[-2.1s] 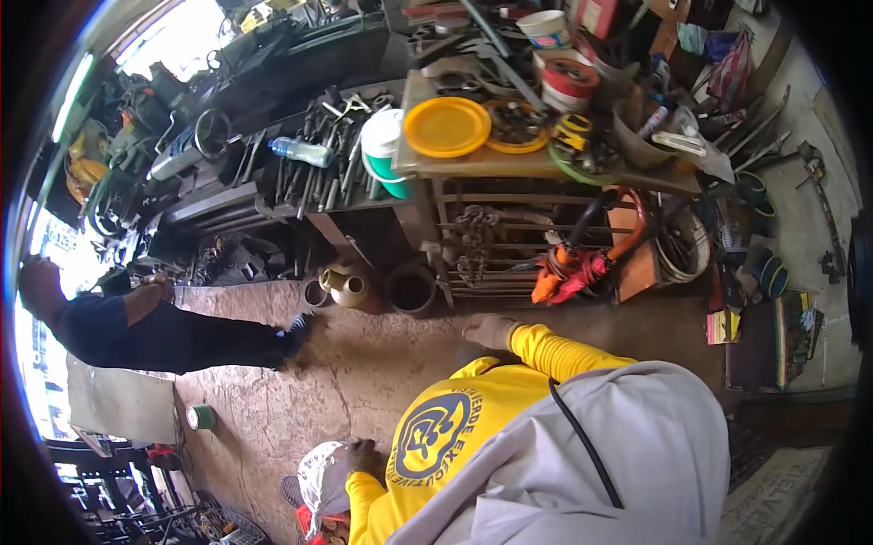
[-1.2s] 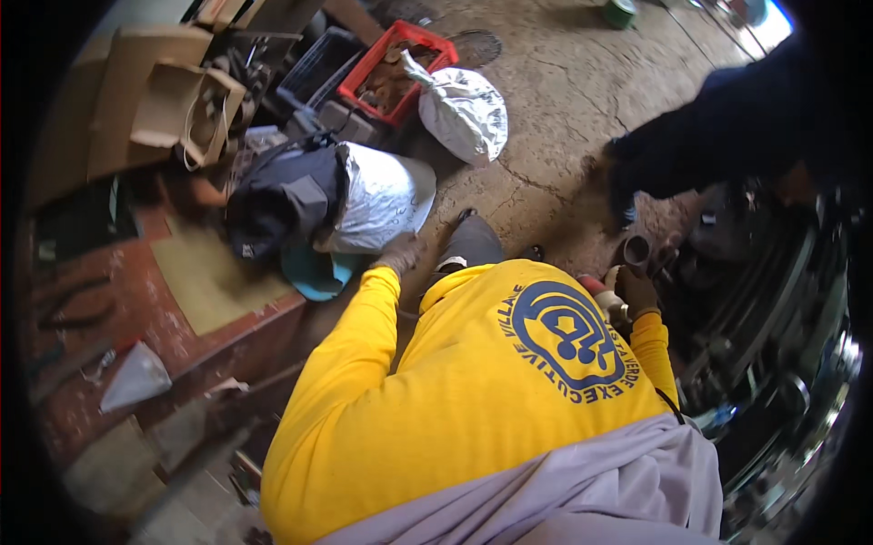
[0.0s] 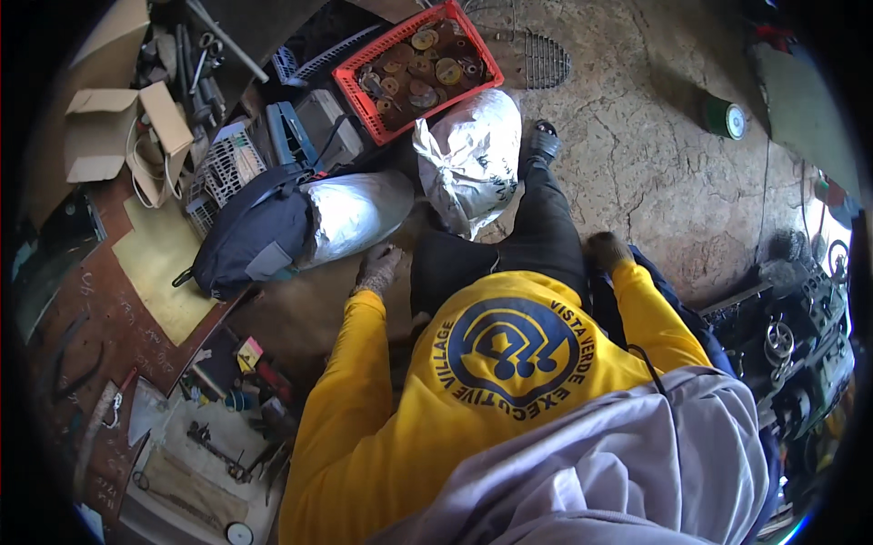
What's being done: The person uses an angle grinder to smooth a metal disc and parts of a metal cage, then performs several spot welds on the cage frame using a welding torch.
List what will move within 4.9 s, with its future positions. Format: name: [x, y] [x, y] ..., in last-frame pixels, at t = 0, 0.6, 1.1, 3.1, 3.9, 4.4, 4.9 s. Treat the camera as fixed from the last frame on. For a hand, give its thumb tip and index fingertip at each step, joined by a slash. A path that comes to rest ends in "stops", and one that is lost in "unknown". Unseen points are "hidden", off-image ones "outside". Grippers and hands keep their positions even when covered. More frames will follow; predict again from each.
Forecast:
tan abrasive disc: [420, 67] [448, 68] [438, 55] hidden hidden hidden hidden
left hand: [398, 249]/[394, 251] [445, 80]/[439, 72] [428, 50]/[431, 52] unknown
right hand: [585, 254]/[588, 243] [556, 210]/[566, 193] [556, 204]/[565, 192] unknown

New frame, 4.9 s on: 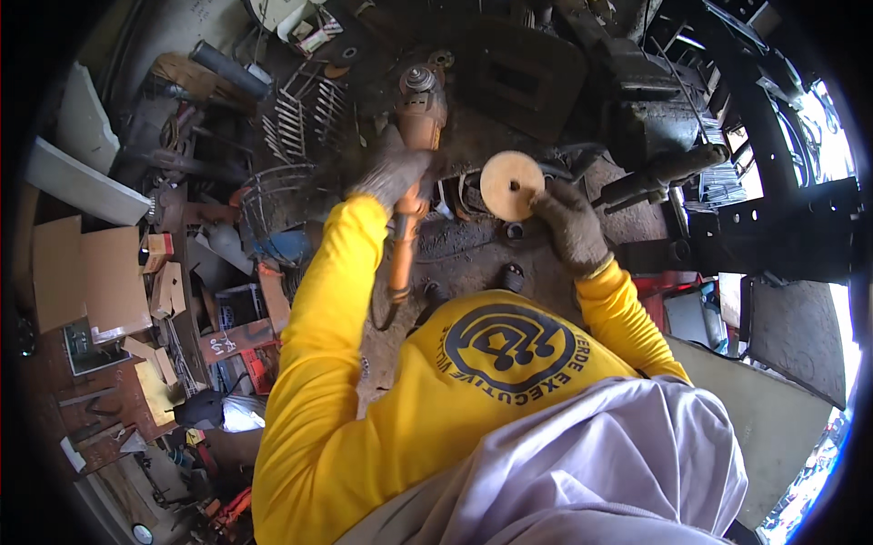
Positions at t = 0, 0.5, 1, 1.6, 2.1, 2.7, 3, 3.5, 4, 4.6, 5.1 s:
tan abrasive disc: [513, 185] [431, 211] [410, 230] [390, 235] [391, 232] [385, 232] [387, 231] [389, 230] [392, 225] [395, 223] [399, 223]
orange angle grinder: [416, 147] [388, 276] [351, 299] [338, 295] [340, 290] [341, 290] [341, 291] [342, 290] [343, 285] stops
metal lock nut: hidden [396, 143] [396, 143] [396, 143] [402, 138] [381, 196] [367, 242] hidden hidden [378, 230] [384, 228]
left hand: [441, 161]/[417, 141] [432, 301]/[413, 245] [407, 309]/[402, 262] [393, 315]/[370, 270] [392, 309]/[366, 267] [393, 312]/[372, 256] [397, 314]/[372, 251] [394, 313]/[368, 250] stops
right hand: [533, 193]/[523, 190] [455, 213]/[451, 200] [426, 241]/[433, 222] [445, 161]/[456, 153] [409, 135]/[413, 121] [389, 240]/[383, 227] [392, 246]/[390, 229] [394, 236]/[386, 216] [397, 236]/[387, 213] [403, 233]/[393, 208] [407, 237]/[402, 207]

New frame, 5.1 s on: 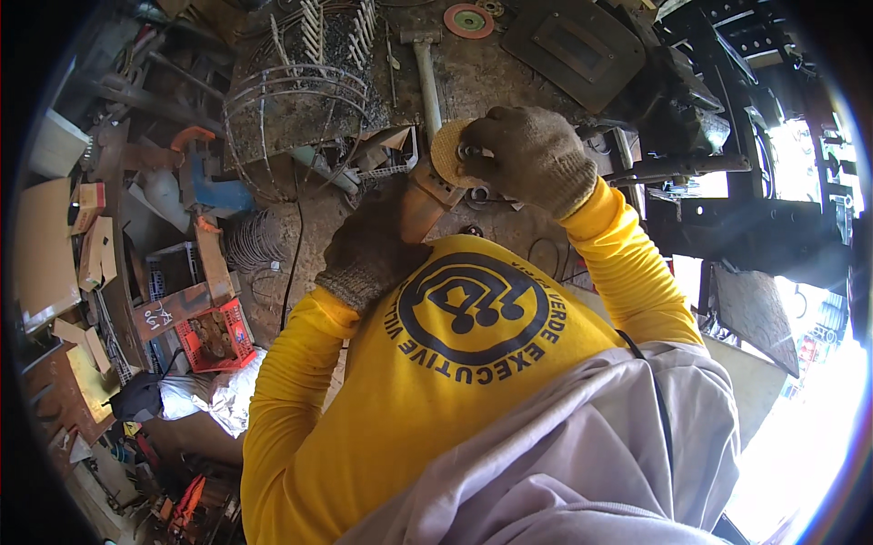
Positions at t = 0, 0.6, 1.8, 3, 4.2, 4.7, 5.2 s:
tan abrasive disc: [458, 153] [460, 158] [466, 160] [469, 108] [437, 155] [448, 160] [453, 162]
orange angle grinder: [424, 206] [425, 214] [428, 217] [433, 167] [399, 180] [396, 195] [403, 199]
metal lock nut: [465, 151] [465, 161] [470, 162] [472, 107] hidden hidden hidden
left hand: [431, 251]/[402, 177] [437, 258]/[403, 181] [436, 258]/[406, 185] [439, 202]/[414, 139] [425, 199]/[415, 138] [422, 192]/[413, 145] [427, 198]/[417, 146]
right hand: [476, 169]/[471, 135] [476, 168]/[471, 148] [484, 174]/[470, 134] [437, 176]/[420, 158] [412, 187]/[444, 107] [416, 189]/[447, 123] [418, 190]/[449, 129]

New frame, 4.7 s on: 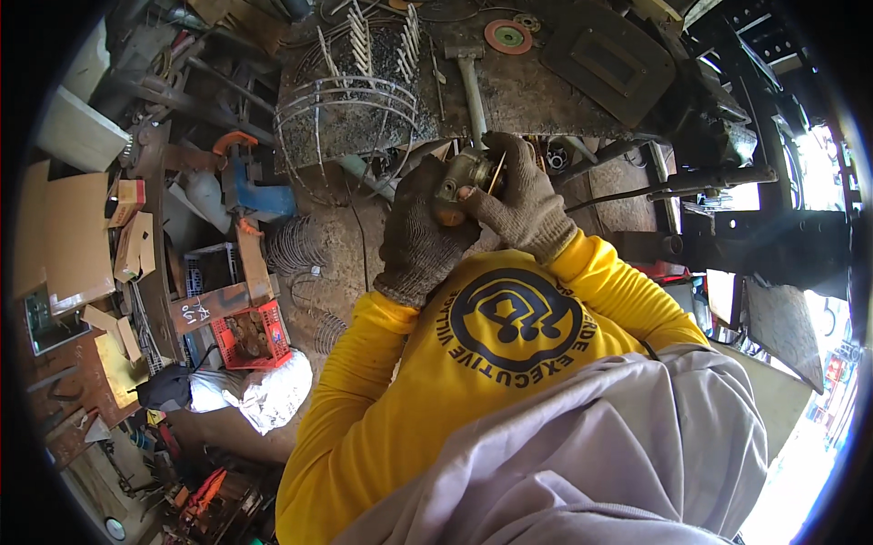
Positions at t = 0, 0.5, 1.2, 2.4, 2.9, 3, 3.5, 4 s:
tan abrasive disc: [496, 172] [502, 173] [581, 48] hidden hidden hidden hidden hidden
orange angle grinder: [453, 202] [459, 206] [547, 112] [574, 111] [568, 100] [569, 101] [572, 115] [572, 115]
metal-handled hammer: [471, 89] [471, 89] hidden [466, 107] [471, 96] [472, 95] [477, 85] hidden
left hand: [472, 201]/[464, 157] [477, 207]/[468, 158] [563, 84]/[541, 40] [500, 158]/[466, 116] [479, 98]/[461, 75] [476, 88]/[457, 72] [467, 113]/[460, 103] [484, 93]/[475, 85]
right hand: [467, 198]/[495, 137] [469, 199]/[496, 142] [492, 166]/[501, 132] [568, 138]/[574, 110] [556, 117]/[573, 95] [558, 114]/[575, 95] [579, 133]/[613, 105] [540, 253]/[550, 214]

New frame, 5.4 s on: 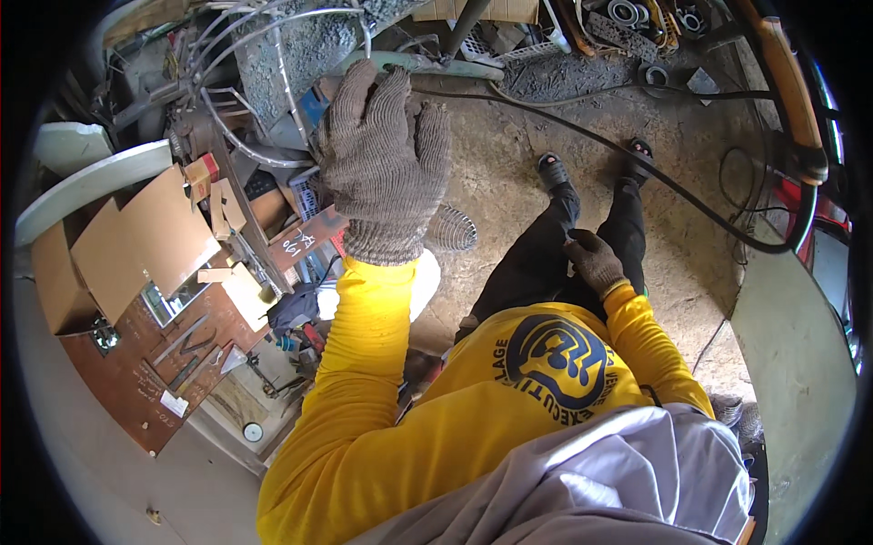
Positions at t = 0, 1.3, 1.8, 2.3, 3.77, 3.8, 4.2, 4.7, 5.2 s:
thin metal rod: hidden hidden [401, 56] [359, 30] [352, 39] [352, 38] [353, 40] outside outside
left hand: [433, 114]/[402, 81] [410, 264]/[402, 249] [273, 196]/[265, 184] [269, 154]/[238, 131] [257, 140]/[216, 133] [251, 138]/[218, 131] [248, 134]/[194, 126] [264, 181]/[217, 169] [375, 220]/[334, 198]
right hand: [569, 245]/[573, 237] outside [479, 132]/[480, 99] [414, 101]/[423, 67] [382, 125]/[389, 85] [382, 124]/[388, 83] [376, 116]/[378, 80] [540, 49]/outside unknown

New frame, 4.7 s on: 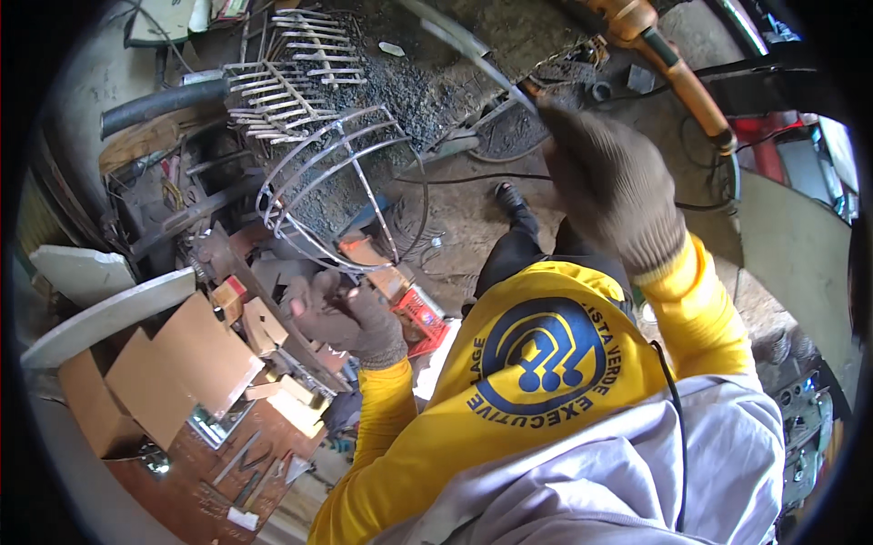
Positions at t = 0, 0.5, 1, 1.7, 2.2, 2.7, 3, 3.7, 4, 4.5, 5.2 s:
tan abrasive disc: hidden hidden hidden [437, 118] [480, 116] [471, 117] [469, 114] [468, 114] [467, 115] [464, 116] [477, 117]
orange angle grinder: [634, 27] [634, 27] outside [597, 120] [605, 153] [592, 147] [591, 143] [591, 140] [590, 141] [588, 140] [606, 144]
thin metal rod: [498, 78] [479, 38] [479, 38] hidden hidden hidden hidden hidden hidden hidden hidden
left hand: [356, 285]/[301, 282] [449, 295]/[415, 287] [494, 266]/[477, 248] [692, 178]/[639, 124] [654, 209]/[613, 156] [658, 205]/[602, 157] [658, 202]/[591, 155] [636, 203]/[607, 148] [636, 204]/[607, 148] [635, 205]/[604, 152] [654, 201]/[611, 153]
right hand: [549, 149]/[536, 112] [549, 40]/outside [676, 67]/[657, 67] [718, 234]/[719, 175] [688, 267]/[682, 194] [673, 259]/[665, 194] [671, 256]/[663, 194] [675, 258]/[664, 189] [674, 258]/[663, 190] [677, 259]/[667, 187] [687, 255]/[675, 188]

